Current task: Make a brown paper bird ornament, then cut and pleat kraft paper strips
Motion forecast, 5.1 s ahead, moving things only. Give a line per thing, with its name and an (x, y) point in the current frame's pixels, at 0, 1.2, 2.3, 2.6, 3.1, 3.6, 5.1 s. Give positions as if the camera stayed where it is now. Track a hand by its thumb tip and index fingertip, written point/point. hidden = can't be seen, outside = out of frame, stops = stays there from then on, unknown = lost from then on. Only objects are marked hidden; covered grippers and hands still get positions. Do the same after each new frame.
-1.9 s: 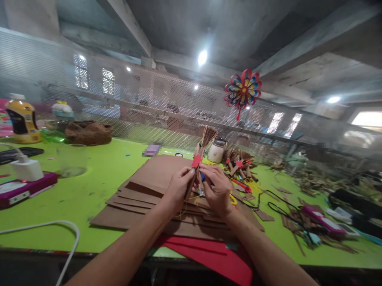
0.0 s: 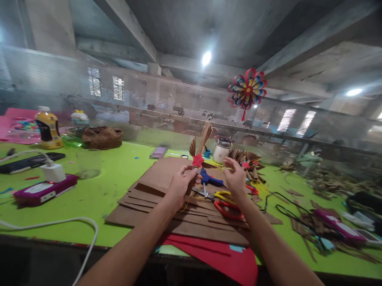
brown paper bird ornament with red star: (198, 161) (192, 163) (190, 164) (191, 163) (190, 164) (191, 163) (186, 164)
blue hot glue gun: (209, 180) (211, 175) (215, 169) (215, 169) (214, 169) (214, 168) (219, 170)
left hand: (199, 169)/(195, 169) (197, 172)/(194, 175) (195, 171)/(194, 176) (195, 171)/(194, 176) (195, 171)/(194, 176) (195, 171)/(193, 176) (191, 169)/(190, 172)
right hand: (224, 168)/(225, 158) (214, 176)/(213, 173) (212, 175)/(211, 177) (212, 175)/(212, 178) (212, 175)/(213, 180) (212, 175)/(214, 179) (216, 173)/(217, 170)

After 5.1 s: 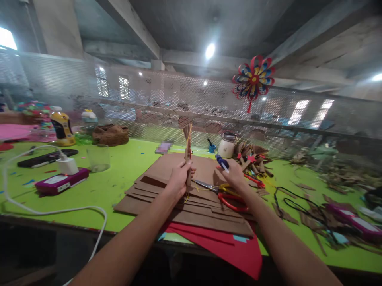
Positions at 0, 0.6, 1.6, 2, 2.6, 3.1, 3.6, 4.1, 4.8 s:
brown paper bird ornament with red star: (189, 156) (197, 157) (206, 161) (206, 164) (206, 165) (204, 161) stops
blue hot glue gun: (222, 163) (208, 171) stops
left hand: (193, 161)/(193, 164) (201, 165)/(200, 171) (206, 172)/(205, 177) (206, 174)/(206, 178) (204, 174)/(207, 177) (204, 172)/(207, 172) stops
right hand: (219, 166)/(221, 163) (216, 166)/(214, 162) (215, 159)/(215, 157) (214, 162)/(216, 159) (213, 166)/(214, 166) (208, 171)/(203, 165) (206, 173)/(201, 164) stops

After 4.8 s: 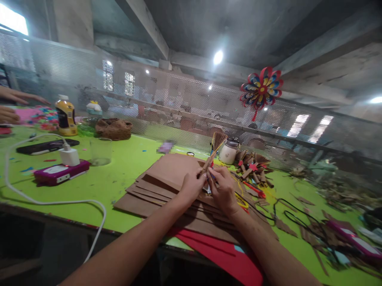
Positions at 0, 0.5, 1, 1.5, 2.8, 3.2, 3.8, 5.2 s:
brown paper bird ornament with red star: (208, 164) (206, 163) (207, 161) (203, 158) (202, 157) (197, 153) (193, 151) hidden
left hand: (208, 175)/(210, 175) (209, 174)/(208, 176) (209, 171)/(209, 171) (206, 167)/(208, 167) (206, 163)/(205, 164) (199, 158)/(202, 161) (193, 157)/(197, 159) unknown
right hand: (210, 177)/(206, 169) (212, 176)/(211, 163) (217, 170)/(216, 174) (201, 178)/(199, 171) (196, 184)/(195, 187) (202, 177)/(200, 189) (208, 175)/(203, 176) (215, 172)/(216, 177)

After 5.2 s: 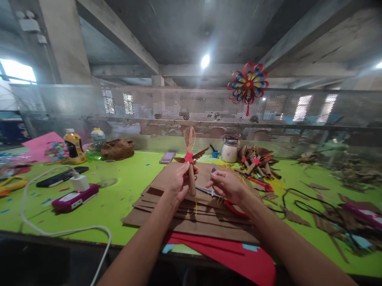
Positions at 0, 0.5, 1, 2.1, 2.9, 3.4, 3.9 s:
brown paper bird ornament with red star: hidden hidden (189, 158) (198, 158) (190, 145) (188, 151) hidden
right hand: (212, 174)/(215, 179) (207, 182)/(210, 187) (214, 175)/(215, 179) (214, 168)/(214, 171) (198, 190)/(195, 196) (225, 160)/(222, 165) (227, 164)/(226, 166)

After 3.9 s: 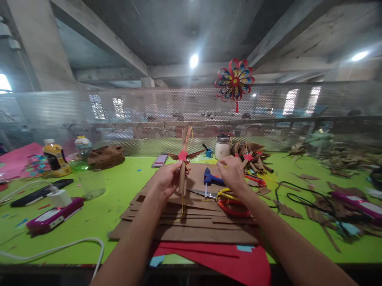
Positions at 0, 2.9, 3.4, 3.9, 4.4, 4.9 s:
right hand: (218, 164)/(217, 167) (194, 180)/(190, 185) (195, 180)/(190, 183) (197, 176)/(196, 181) (195, 182)/(192, 188) (190, 198)/(189, 205)

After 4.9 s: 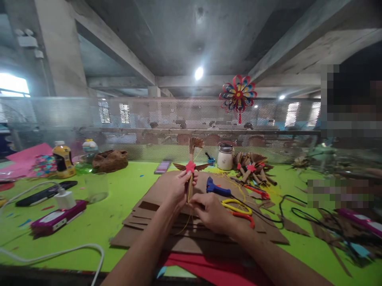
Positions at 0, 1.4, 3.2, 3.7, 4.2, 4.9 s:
brown paper bird ornament with red star: (190, 168) (195, 170) (202, 171) (202, 170) (207, 175) (205, 173)
left hand: (194, 173)/(195, 173) (201, 177)/(200, 173) (206, 178)/(207, 175) (205, 178)/(205, 176) (210, 183)/(211, 179) (209, 180)/(209, 178)
right hand: (194, 206)/(193, 213) (215, 173)/(216, 182) (223, 169)/(221, 168) (235, 160)/(223, 169) (232, 163)/(232, 164) (216, 178)/(213, 173)

